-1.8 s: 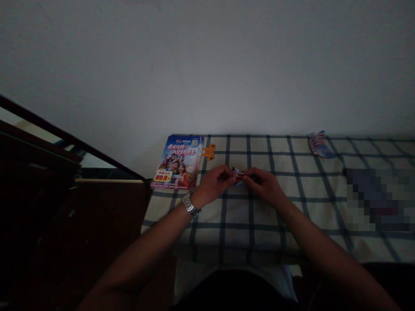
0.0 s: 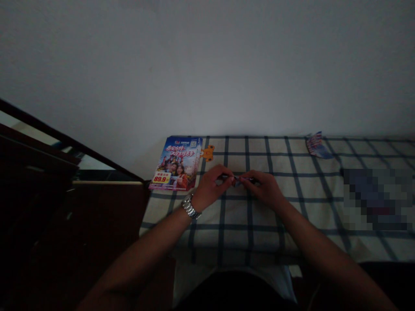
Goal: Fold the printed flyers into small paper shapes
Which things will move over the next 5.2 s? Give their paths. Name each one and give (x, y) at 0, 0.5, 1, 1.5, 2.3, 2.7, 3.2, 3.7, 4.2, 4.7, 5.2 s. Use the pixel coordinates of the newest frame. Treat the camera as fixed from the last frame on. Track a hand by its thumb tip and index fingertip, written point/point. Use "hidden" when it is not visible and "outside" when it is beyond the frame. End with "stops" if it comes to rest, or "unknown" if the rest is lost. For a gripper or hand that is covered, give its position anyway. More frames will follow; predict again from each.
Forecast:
right hand: (241, 181)/(239, 182) (241, 182)/(239, 184) (243, 180)/(239, 180) (244, 179)/(238, 179) (240, 182)/(239, 181) (245, 177)/(245, 177) (243, 178)/(243, 177) (244, 176)/(245, 175) (243, 176)/(244, 176) (245, 178)/(244, 178) (242, 183)/(241, 181)

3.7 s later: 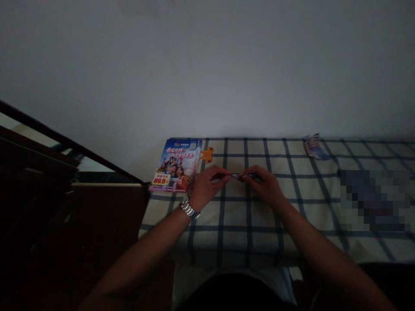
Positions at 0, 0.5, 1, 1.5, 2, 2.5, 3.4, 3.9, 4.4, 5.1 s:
left hand: (230, 178)/(229, 176) (228, 178)/(229, 176) (230, 181)/(230, 180) (235, 183)/(236, 180) (237, 184)/(239, 181) (238, 185)/(236, 180) (235, 181)/(235, 171) (233, 180)/(234, 170) (230, 177)/(234, 171) (229, 177)/(235, 171)
right hand: (243, 177)/(244, 177) (243, 178)/(243, 177) (244, 179)/(243, 179) (241, 185)/(240, 182) (240, 182)/(246, 165) (242, 177)/(243, 173) (237, 187)/(235, 175) (239, 183)/(236, 174) (242, 180)/(236, 174) (243, 178)/(238, 172)

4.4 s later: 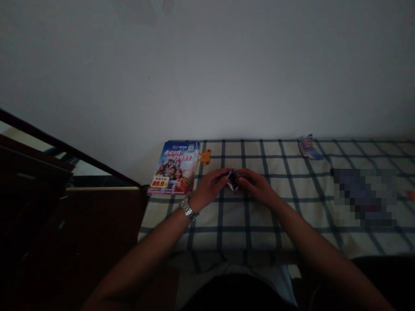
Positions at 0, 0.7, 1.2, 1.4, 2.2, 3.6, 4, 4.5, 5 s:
left hand: (228, 178)/(232, 172) (227, 178)/(233, 172) (227, 180)/(236, 176) (227, 182)/(237, 177) (230, 180)/(230, 171) (229, 178)/(228, 178) (231, 180)/(231, 179) (231, 180)/(230, 183) (233, 182)/(231, 186)
right hand: (240, 181)/(234, 175) (241, 178)/(236, 173) (242, 177)/(238, 172) (240, 180)/(237, 175) (235, 189)/(241, 175) (233, 190)/(232, 185) (235, 187)/(236, 185) stops

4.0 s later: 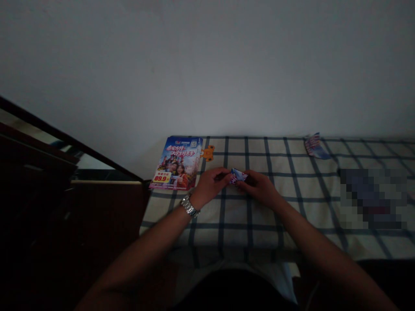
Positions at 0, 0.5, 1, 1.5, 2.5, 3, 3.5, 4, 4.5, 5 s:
folded printed flyer: (237, 177) (237, 177) (238, 176) (238, 177) (235, 182) (235, 186) (235, 188) (235, 186) (236, 180) (236, 178)
left hand: (233, 177)/(233, 176) (233, 178)/(232, 180) (235, 180)/(234, 183) (233, 179)/(231, 186) (232, 177)/(232, 178) (235, 180)/(234, 181) (236, 181)/(234, 184) (235, 180)/(234, 181) (234, 178)/(232, 173) (233, 177)/(230, 171)
right hand: (237, 185)/(238, 182) (236, 186)/(238, 183) (238, 183)/(240, 182) (238, 184)/(240, 182) (237, 184)/(236, 183) (238, 185)/(235, 187) (238, 184)/(239, 191) (237, 186)/(238, 190) (238, 181)/(240, 184) (238, 182)/(238, 181)

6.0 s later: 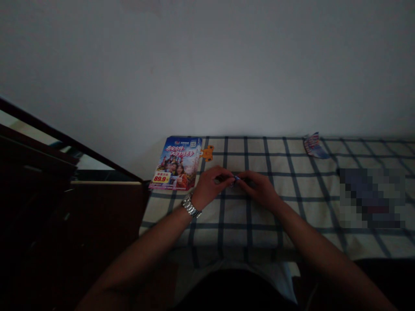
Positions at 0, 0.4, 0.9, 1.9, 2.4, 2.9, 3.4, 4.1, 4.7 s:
folded printed flyer: (235, 180) (236, 182) (236, 180) (235, 177) (235, 171) (233, 169) (234, 170) (231, 173) (233, 176)
left hand: (234, 180)/(232, 179) (234, 181)/(233, 180) (234, 180)/(233, 179) (227, 172)/(226, 170) (223, 168)/(221, 169) (220, 166)/(218, 167) (220, 166)/(217, 164) (230, 175)/(223, 170) (232, 178)/(230, 173)
right hand: (238, 183)/(236, 181) (239, 182)/(239, 184) (238, 183)/(236, 181) (245, 174)/(246, 173) (249, 171)/(248, 169) (252, 168)/(253, 167) (252, 167)/(254, 166) (249, 170)/(251, 169) (238, 182)/(240, 174)

